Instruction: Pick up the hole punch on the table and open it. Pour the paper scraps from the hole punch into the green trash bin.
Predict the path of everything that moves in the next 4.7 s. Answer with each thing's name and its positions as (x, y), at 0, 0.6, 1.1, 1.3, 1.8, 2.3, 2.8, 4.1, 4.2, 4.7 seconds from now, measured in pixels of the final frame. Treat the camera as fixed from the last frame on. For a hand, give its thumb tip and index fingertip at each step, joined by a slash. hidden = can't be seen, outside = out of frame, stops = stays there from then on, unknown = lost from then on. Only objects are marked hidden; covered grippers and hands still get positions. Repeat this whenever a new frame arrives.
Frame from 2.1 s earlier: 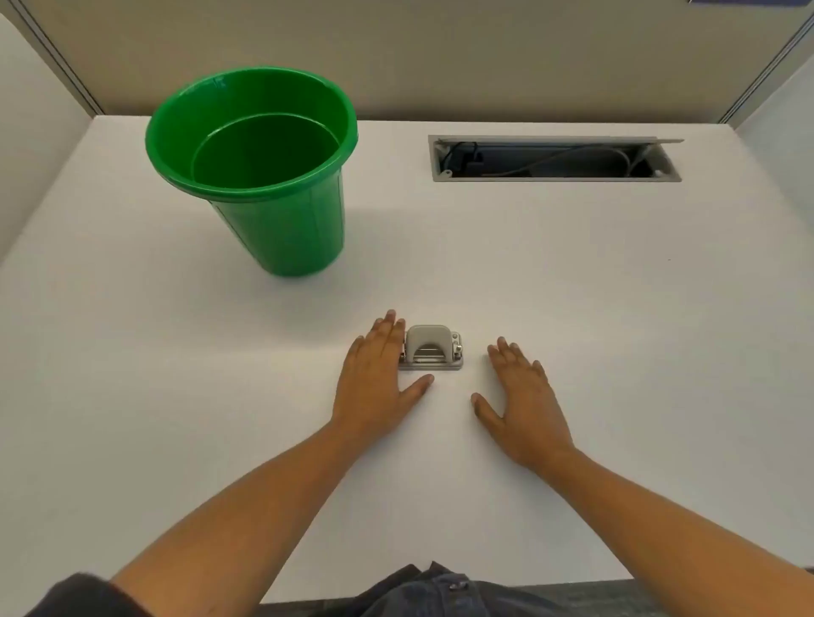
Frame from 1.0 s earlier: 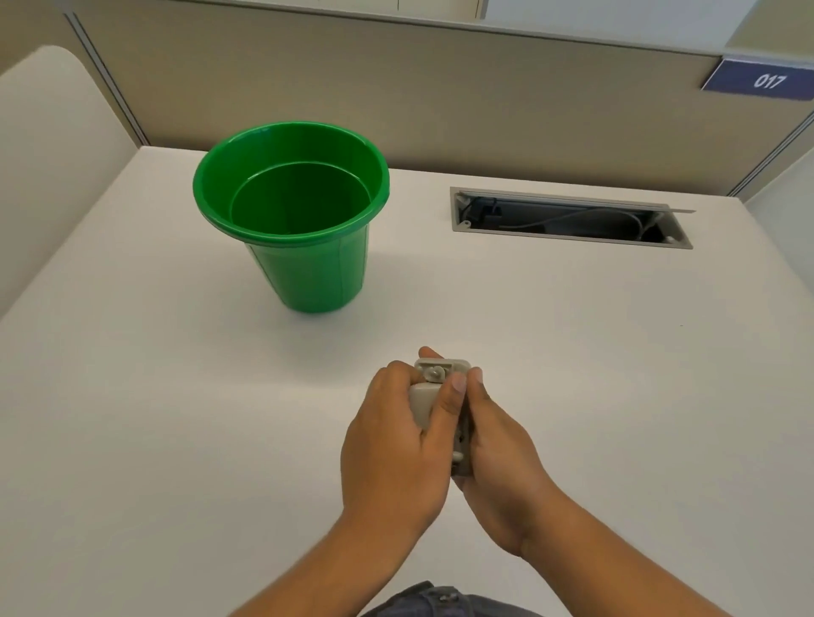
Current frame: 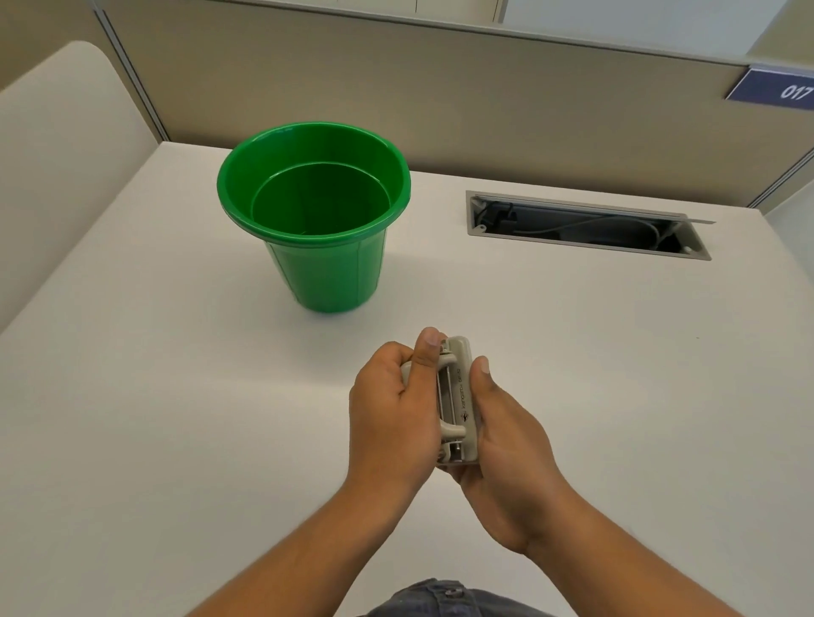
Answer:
grey hole punch: (450, 401) (444, 386) (457, 395) (463, 397) (461, 388) (433, 377) (378, 361) (276, 287) (275, 291) (271, 300)
translucent plastic punch tray: hidden hidden hidden hidden hidden (471, 383) (446, 371) (318, 153) (290, 159) (327, 164)
white paper scraps: hidden hidden hidden hidden hidden (458, 436) (440, 393) (338, 196) (322, 226) hidden
left hand: (433, 329)/(434, 379) (417, 322)/(428, 363) (436, 329)/(443, 370) (440, 314)/(445, 363) (432, 306)/(439, 355) (395, 305)/(434, 327) (328, 303)/(386, 307) (220, 258)/(266, 250) (217, 261)/(266, 253) (211, 267)/(263, 256)
right hand: (479, 359)/(419, 363) (471, 353)/(415, 361) (480, 358)/(424, 369) (494, 360)/(435, 361) (493, 370)/(436, 360) (486, 361)/(429, 355) (474, 348)/(417, 345) (311, 129)/(315, 147) (291, 155)/(307, 149) (312, 142)/(315, 162)

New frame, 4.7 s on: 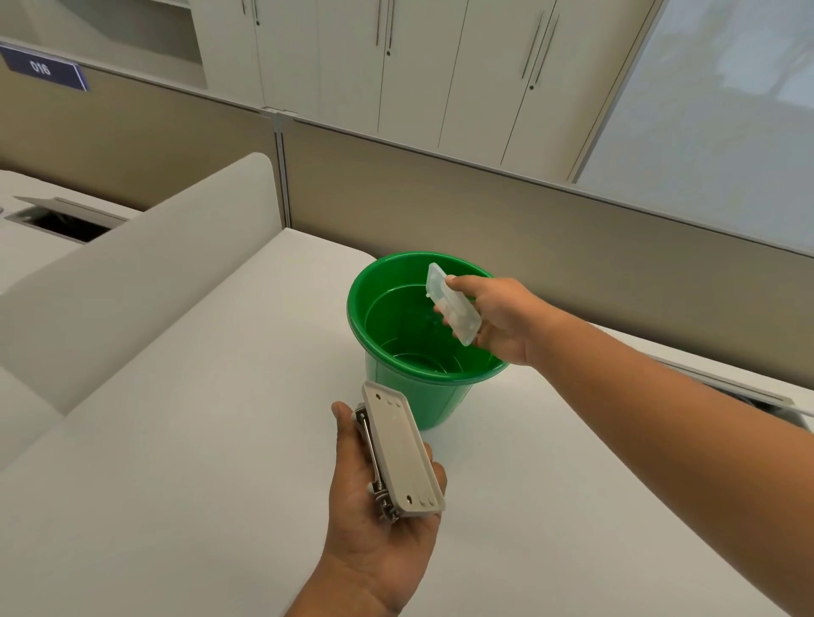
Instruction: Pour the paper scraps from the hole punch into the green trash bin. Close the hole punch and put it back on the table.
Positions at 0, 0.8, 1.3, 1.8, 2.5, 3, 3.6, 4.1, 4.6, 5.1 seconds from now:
grey hole punch: (399, 452) (406, 454) (446, 486) (515, 545) outside outside outside outside outside (574, 613)
translucent plastic punch tray: (453, 304) (459, 290) (581, 325) (589, 559) hidden hidden hidden hidden hidden hidden
left hand: (348, 401)/(400, 402) (354, 406)/(410, 410) (399, 420)/(451, 441) (499, 469)/(533, 500) (597, 545)/(583, 583) (607, 554)/(580, 595) (577, 570)/(558, 568) (562, 564)/(567, 577) (555, 596)/outside (526, 563)/(526, 582)
right hand: (446, 284)/(441, 299) (450, 277)/(447, 273) (601, 295)/(548, 292) (607, 529)/(558, 508) (613, 597)/(558, 563) (608, 583)/(558, 566) (587, 599)/(567, 584) (595, 602)/(583, 598) (635, 605)/(607, 604) outside

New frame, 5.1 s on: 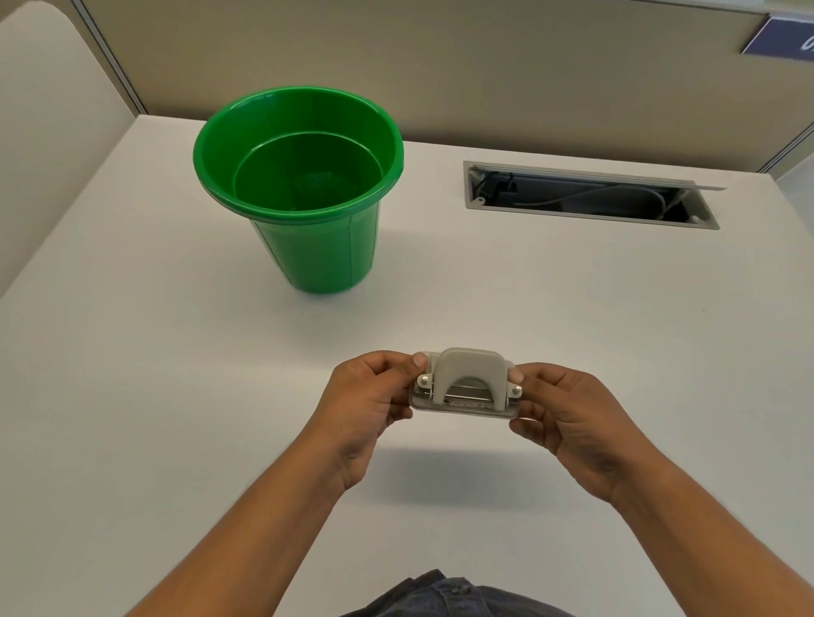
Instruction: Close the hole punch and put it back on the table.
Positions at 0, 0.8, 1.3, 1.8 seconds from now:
right hand: (511, 374)/(497, 383) (497, 380)/(493, 384) (487, 389)/(485, 382) (485, 383)/(482, 383)

